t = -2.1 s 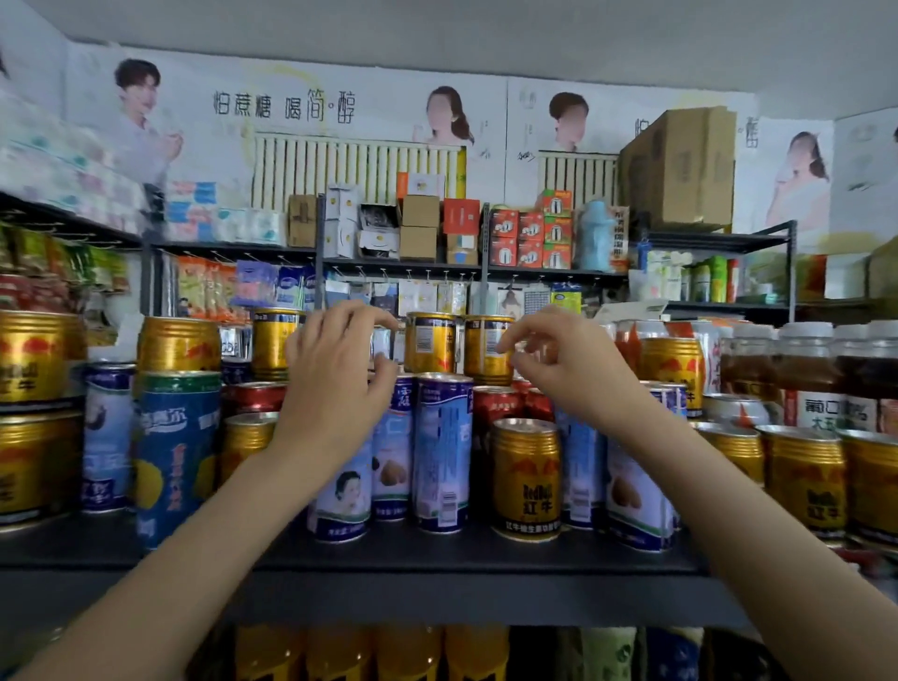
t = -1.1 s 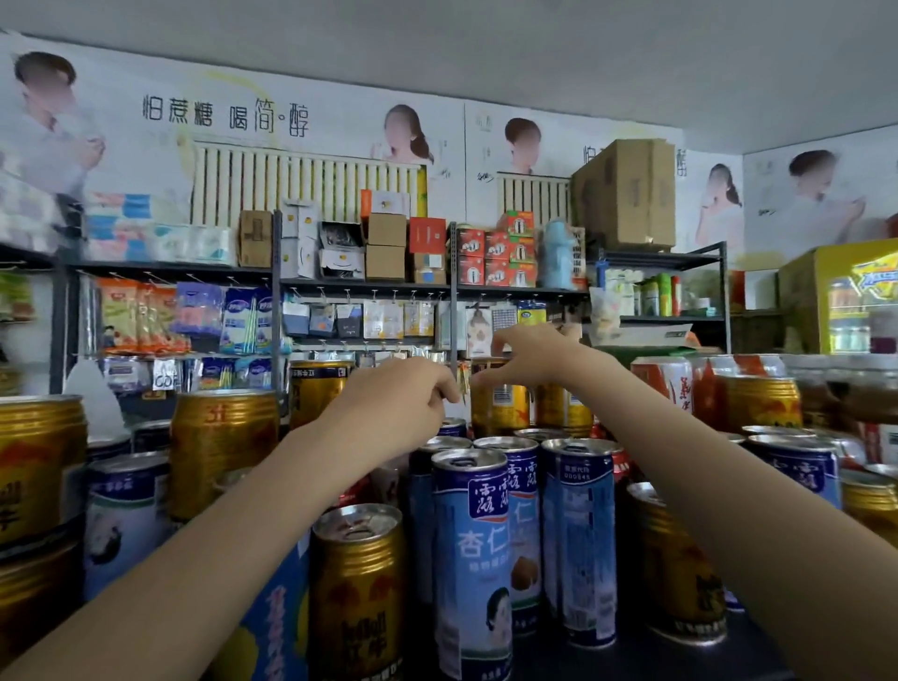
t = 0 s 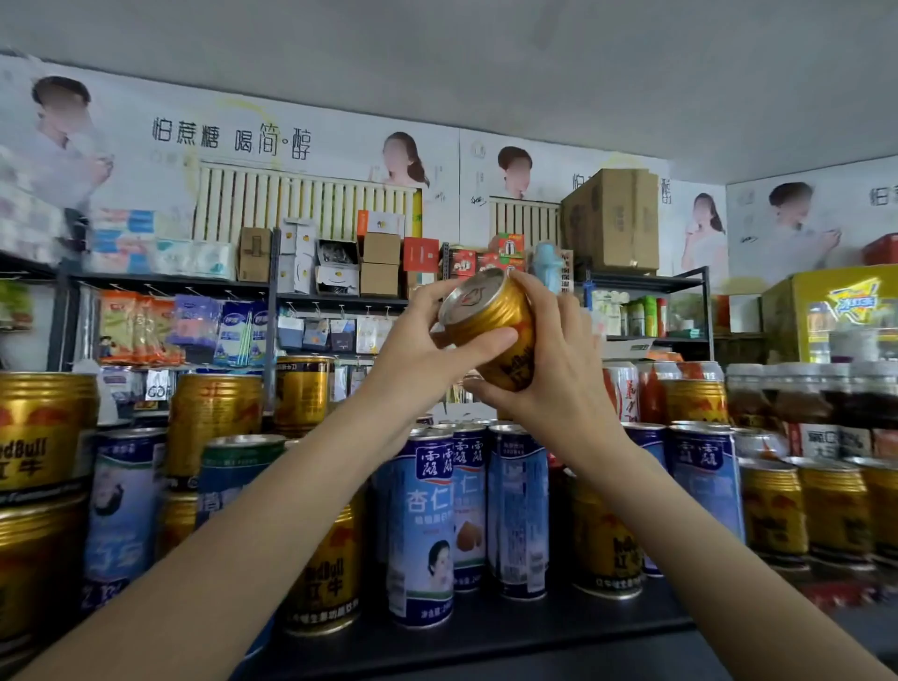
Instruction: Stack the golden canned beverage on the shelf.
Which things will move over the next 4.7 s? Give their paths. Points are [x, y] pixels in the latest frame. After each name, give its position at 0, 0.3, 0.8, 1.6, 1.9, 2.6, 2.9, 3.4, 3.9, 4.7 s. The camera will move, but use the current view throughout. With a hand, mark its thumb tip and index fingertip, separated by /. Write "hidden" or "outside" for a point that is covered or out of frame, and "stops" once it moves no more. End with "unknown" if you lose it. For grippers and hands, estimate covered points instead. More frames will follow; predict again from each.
gold Red Bull can: [491, 330] [569, 326] [807, 380] [820, 421] stops
gold Red Bull can: [522, 393] [522, 393] [522, 393] [522, 393] [528, 375] [546, 327] [555, 327] [586, 376] [585, 396] [595, 392]
left hand: [520, 334]/[480, 277] [603, 311]/[572, 270] [707, 381]/[712, 377] [719, 402]/[730, 408] [628, 378]/[643, 380] [524, 332]/[497, 327] [537, 310]/[527, 314] [559, 379]/[563, 375] [564, 394]/[569, 393] [492, 392]/[508, 401]
right hand: [459, 378]/[506, 274] [527, 353]/[579, 274] [778, 383]/[793, 349] [784, 421]/[809, 370] [630, 365]/[634, 337] [540, 313]/[539, 310] [564, 344]/[547, 308] [552, 393]/[589, 325] [547, 380]/[573, 329] [548, 353]/[557, 343]

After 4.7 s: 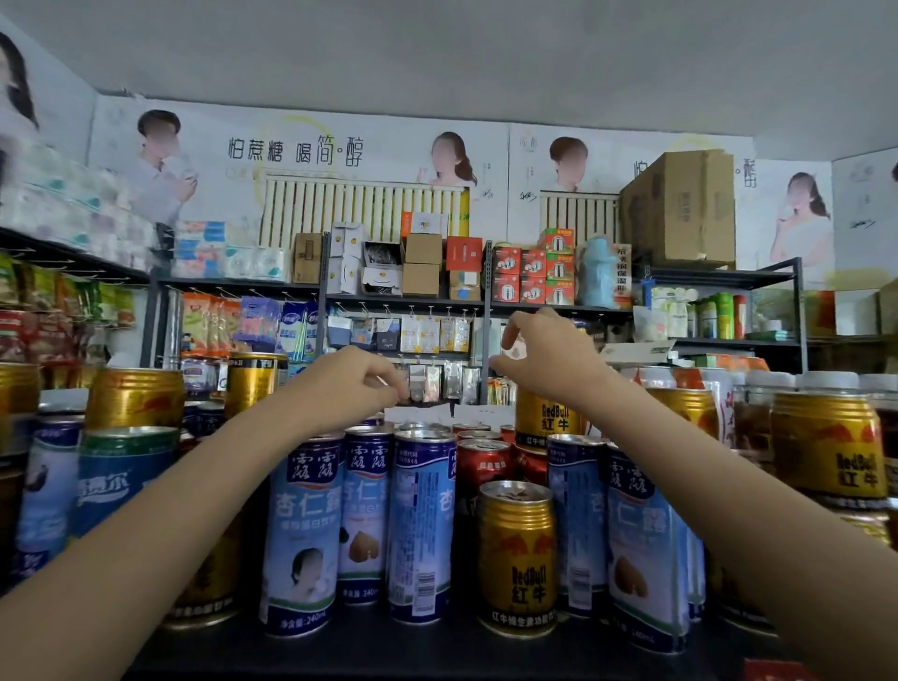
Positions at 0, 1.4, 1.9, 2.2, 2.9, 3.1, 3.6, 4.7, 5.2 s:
gold Red Bull can: [135, 400] [135, 400] [135, 400] [135, 400] [102, 371] [174, 363] [96, 405] outside outside
blue almond milk can: [49, 491] [49, 491] [49, 491] [49, 491] [49, 491] [49, 491] [49, 491] [55, 507] [65, 365]
blue mango drink can with green rim: [119, 477] [119, 477] [119, 477] [119, 477] [119, 477] [119, 477] [117, 532] [169, 534] [169, 534]
left hand: [405, 393]/[418, 404] [257, 355]/[306, 366] [107, 375]/[148, 368] [44, 364]/[95, 353] [17, 392]/[20, 329] [55, 409]/[90, 351] [131, 486]/[168, 405] outside [5, 464]/outside
right hand: [487, 353]/[505, 343] [315, 412]/[306, 407] [109, 393]/[132, 380] [37, 430]/[127, 377] [87, 352]/[161, 322] [167, 344]/[225, 310] [147, 395]/[191, 351] [10, 454]/[71, 407] [15, 321]/[73, 274]

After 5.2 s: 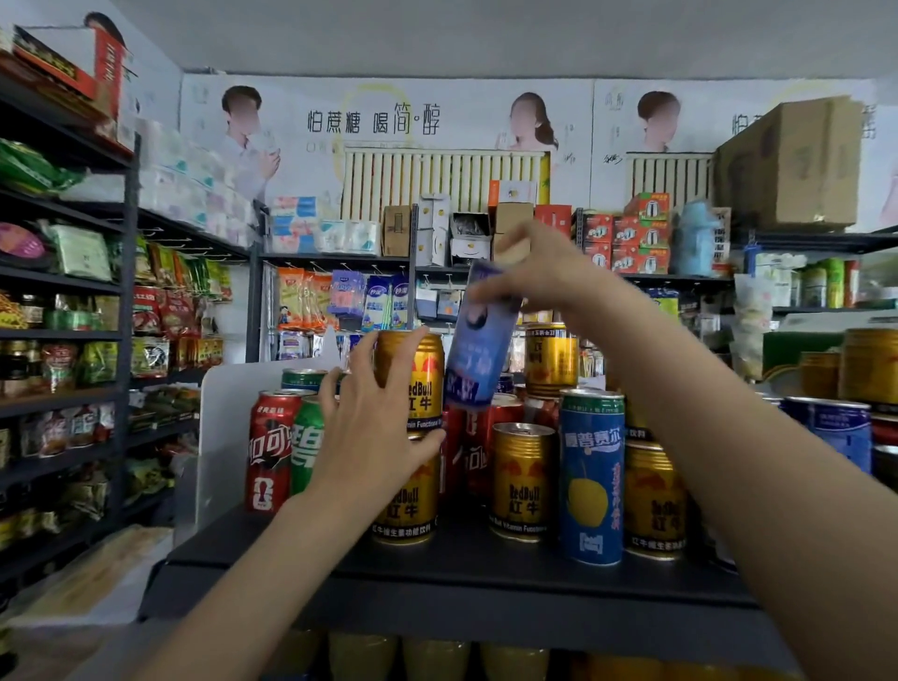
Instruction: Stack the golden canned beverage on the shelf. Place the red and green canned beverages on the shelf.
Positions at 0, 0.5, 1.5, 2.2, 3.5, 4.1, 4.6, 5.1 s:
blue almond milk can: [481, 334] [471, 308] [470, 485] [468, 472] [468, 472] [468, 472] [470, 461] [468, 445]
red Coca-Cola can: [487, 438] [487, 438] hidden hidden [583, 383] [578, 385] [601, 459] [540, 477]
left hand: [455, 420]/[420, 314] [449, 250]/[438, 255] [508, 424]/[471, 413] [466, 309]/[463, 329] [560, 434]/[605, 307] [373, 350]/[370, 300] [480, 484]/[476, 438] [464, 469]/[480, 440]
right hand: [467, 294]/[489, 251] [503, 354]/[515, 277] [519, 408]/[511, 405] [506, 425]/[458, 399] [592, 459]/[564, 336] [525, 393]/[579, 260] [548, 478]/[591, 361] [490, 498]/[525, 381]

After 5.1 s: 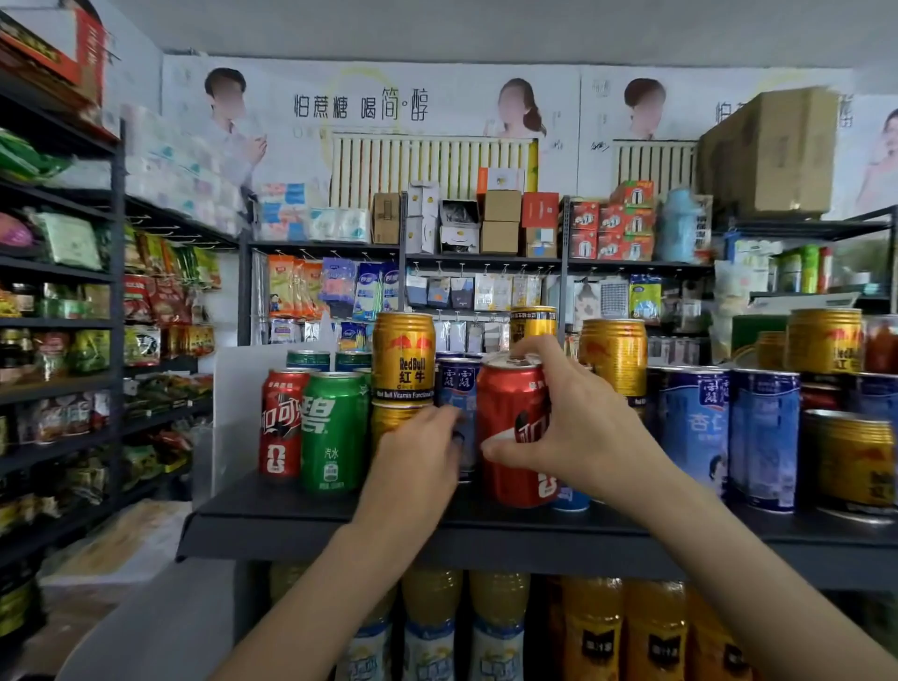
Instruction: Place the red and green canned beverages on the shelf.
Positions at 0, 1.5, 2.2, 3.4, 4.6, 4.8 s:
blue almond milk can: [457, 414] [472, 369] stops
red Coca-Cola can: [516, 431] [462, 435] stops
gold Red Bull can: [404, 358] [439, 264] [466, 320] [423, 325] [428, 332] [428, 332]
left hand: [454, 432]/[467, 407] [360, 357]/[351, 316] [365, 335]/[374, 335] [352, 344]/[362, 345] [409, 366]/[421, 341] [462, 367]/[471, 344]
right hand: [475, 450]/[505, 354] [415, 262]/[465, 216] [437, 328]/[477, 284] [394, 326]/[432, 287] [523, 343]/[518, 345] [534, 382]/[525, 347]

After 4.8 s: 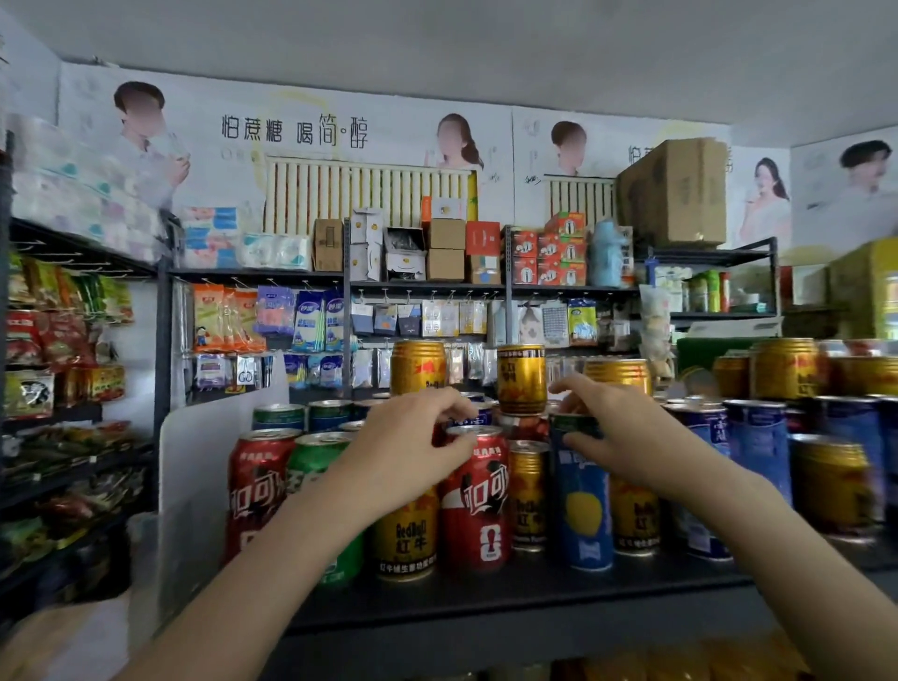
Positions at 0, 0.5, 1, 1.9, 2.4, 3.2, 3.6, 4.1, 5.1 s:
gold Red Bull can: [617, 379] [617, 379] [634, 404] [651, 369] [648, 405] [680, 397] [697, 393] stops
blue mango drink can with green rim: [582, 491] [591, 495] [601, 492] [605, 493] [603, 493] [618, 460] stops
left hand: [483, 424]/[487, 396] [569, 453]/[569, 397] [618, 428]/[584, 412] [612, 423]/[588, 414] [608, 421]/[577, 407] [717, 376]/[734, 347] [702, 386]/[698, 345] [696, 385]/[695, 364] [730, 387]/[735, 379]
right hand: [554, 432]/[537, 393] [543, 427]/[541, 405] [592, 387]/[599, 351] [614, 335]/[632, 317] [594, 384]/[616, 356] [782, 366]/[782, 376] [708, 432]/[672, 384] [721, 399]/[695, 370] [707, 397]/[682, 395]

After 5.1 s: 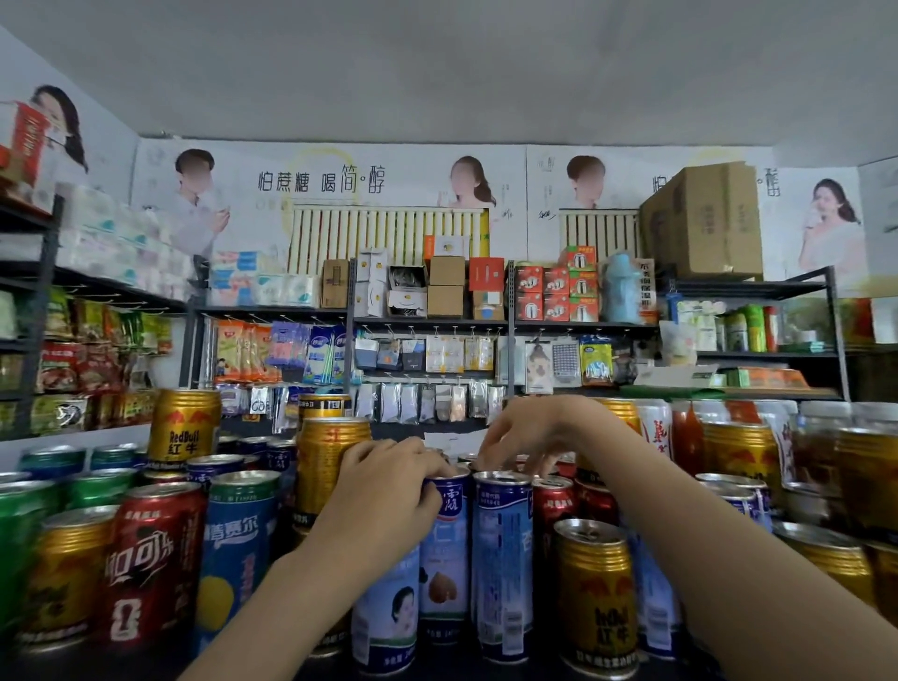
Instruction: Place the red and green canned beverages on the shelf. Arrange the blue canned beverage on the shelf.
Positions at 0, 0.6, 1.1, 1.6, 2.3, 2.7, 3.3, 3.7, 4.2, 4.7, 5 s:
blue mango drink can with green rim: hidden [501, 396] [528, 391] [529, 472] [620, 391] [615, 417] [507, 509] [506, 557] [516, 571] stops
blue almond milk can: [502, 566] [502, 566] [502, 566] [502, 566] [502, 566] [496, 540] hidden hidden hidden hidden hidden
blue almond milk can: [717, 570] [717, 570] [717, 570] [717, 570] [717, 570] [717, 570] [717, 570] [717, 570] [717, 570] [727, 573] [760, 574]
left hand: [441, 457]/[470, 447] [466, 410]/[473, 408] [512, 348]/[512, 342] [563, 437]/[537, 368] [532, 511]/[515, 446] [514, 498]/[502, 458] [446, 465]/[471, 457] [454, 461]/[475, 457] [543, 451]/[563, 437] [653, 469]/[665, 441] [695, 500]/[670, 478]
right hand: [475, 465]/[475, 459] [487, 325]/[530, 304] [541, 481]/[550, 355] [520, 490]/[530, 349] [595, 393]/[645, 307] [589, 421]/[627, 333] [477, 501]/[508, 416] [470, 524]/[509, 448] [631, 439]/[638, 413] [686, 521]/[653, 478] [733, 532]/[720, 490]

